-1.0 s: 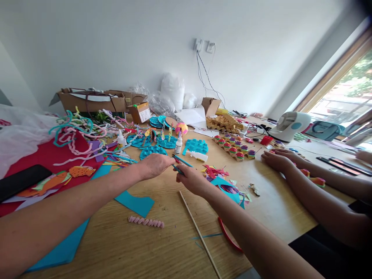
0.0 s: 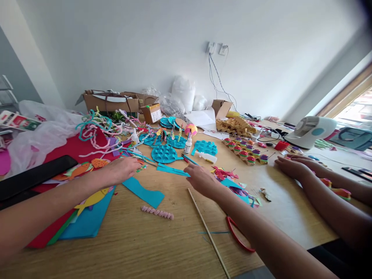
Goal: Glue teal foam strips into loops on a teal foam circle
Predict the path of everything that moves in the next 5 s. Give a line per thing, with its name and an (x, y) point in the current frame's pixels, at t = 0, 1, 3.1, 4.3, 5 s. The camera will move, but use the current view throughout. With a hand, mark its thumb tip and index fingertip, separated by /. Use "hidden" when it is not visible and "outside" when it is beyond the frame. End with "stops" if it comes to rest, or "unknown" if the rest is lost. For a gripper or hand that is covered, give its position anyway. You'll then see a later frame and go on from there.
pink coiled pipe cleaner: (158, 212) (154, 206) (169, 182) stops
curved teal foam piece: (144, 194) (144, 194) (160, 188) (168, 202) (160, 197)
right hand: (187, 179)/(182, 175) (166, 201)/(167, 204) (243, 214)/(238, 217) (174, 212)/(173, 211) (252, 238)/(242, 231)

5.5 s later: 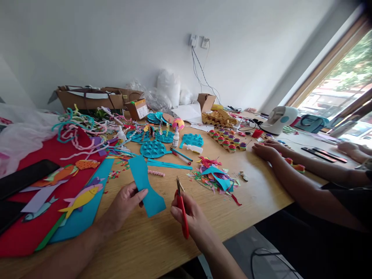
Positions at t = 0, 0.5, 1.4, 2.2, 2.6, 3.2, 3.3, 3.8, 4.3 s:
red-handled scissors: (182, 208) (168, 191) (175, 159) (164, 186) (165, 236) (160, 233) (160, 233) (159, 232) (159, 229)
curved teal foam piece: (145, 186) (144, 175) (149, 187) (140, 168) (127, 167) (133, 173) stops
left hand: (149, 189)/(147, 196) (152, 190)/(151, 193) (136, 197)/(143, 193) (150, 189)/(150, 188) (139, 184)/(136, 188) (145, 189)/(143, 191) stops
right hand: (168, 207)/(176, 210) (155, 195)/(165, 191) (166, 166)/(167, 158) (149, 189)/(156, 181) (156, 218)/(164, 232) (151, 219)/(161, 232) (151, 218)/(161, 232) stops

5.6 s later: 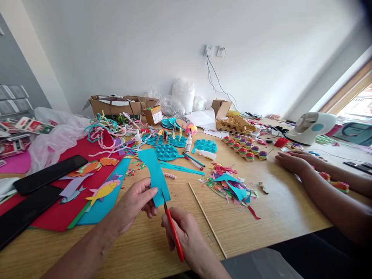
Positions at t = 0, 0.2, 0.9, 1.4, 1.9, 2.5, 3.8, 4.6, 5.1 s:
curved teal foam piece: (156, 177) (158, 177) (160, 180) (161, 181) (161, 180) (162, 180) (164, 186) (164, 194) (164, 195)
left hand: (163, 188)/(159, 195) (164, 189)/(161, 196) (166, 191)/(162, 199) (168, 191)/(162, 200) (166, 185)/(160, 194) (167, 185)/(163, 193) (169, 191)/(169, 196) (170, 190)/(163, 199) (169, 188)/(162, 198)
right hand: (162, 214)/(167, 233) (163, 212)/(165, 231) (163, 210)/(162, 229) (164, 209)/(164, 228) (165, 209)/(165, 228) (165, 209)/(162, 228) (166, 209)/(166, 228) (167, 208)/(155, 224) (167, 209)/(158, 226)

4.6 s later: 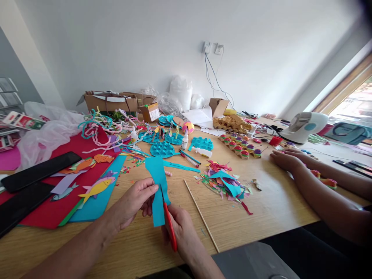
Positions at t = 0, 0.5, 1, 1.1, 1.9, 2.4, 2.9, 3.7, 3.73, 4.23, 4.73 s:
curved teal foam piece: (158, 191) (159, 191) (158, 197) (158, 197) (160, 204) (161, 208) (162, 210) (163, 217) (163, 218) (164, 220) (165, 222)
left hand: (164, 186)/(157, 195) (163, 184)/(156, 194) (164, 186)/(157, 196) (164, 186)/(157, 196) (165, 187)/(158, 198) (166, 190)/(158, 200) (164, 188)/(158, 199) (164, 190)/(159, 199) (164, 190)/(159, 200) (166, 193)/(160, 203) (166, 194)/(159, 204)
right hand: (161, 204)/(149, 220) (161, 206)/(152, 222) (162, 204)/(150, 220) (162, 204)/(150, 221) (162, 204)/(149, 220) (162, 205)/(150, 219) (163, 206)/(152, 220) (162, 204)/(154, 220) (162, 204)/(153, 219) (163, 204)/(156, 220) (162, 202)/(160, 219)

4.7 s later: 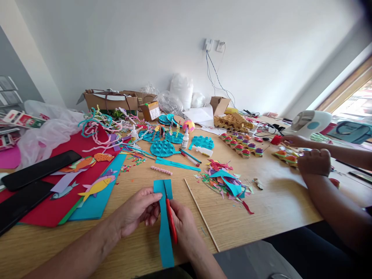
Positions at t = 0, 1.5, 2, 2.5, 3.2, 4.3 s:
red-handled scissors: (170, 215) (167, 214) (169, 211) (183, 212) (180, 207) (176, 169)
curved teal foam piece: (164, 222) (154, 220) (134, 216) stops
wide teal foam strip: hidden hidden (160, 204) (160, 204) (170, 211) (157, 165)
left hand: (166, 193)/(159, 203) (156, 194)/(149, 202) (142, 185)/(139, 185) (154, 193)/(160, 195) (154, 192)/(157, 195) (157, 158)/(159, 163)
right hand: (162, 201)/(159, 218) (158, 200)/(159, 220) (158, 201)/(160, 219) (171, 206)/(181, 219) (174, 216)/(179, 212) (164, 175)/(168, 171)

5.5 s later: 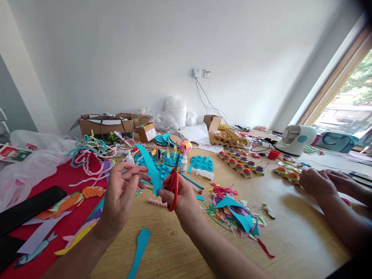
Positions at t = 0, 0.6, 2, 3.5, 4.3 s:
red-handled scissors: (173, 186) (176, 202) (172, 225) (186, 214) (181, 207)
wide teal foam strip: (151, 168) (145, 171) (149, 174) (153, 178) (156, 218)
left hand: (139, 177)/(139, 167) (159, 189)/(160, 190) (162, 188)/(164, 189) (165, 193)/(165, 197) (156, 198)/(168, 194)
right hand: (157, 191)/(165, 184) (162, 199)/(168, 204) (164, 213)/(172, 228) (173, 206)/(176, 216) (167, 206)/(169, 204)

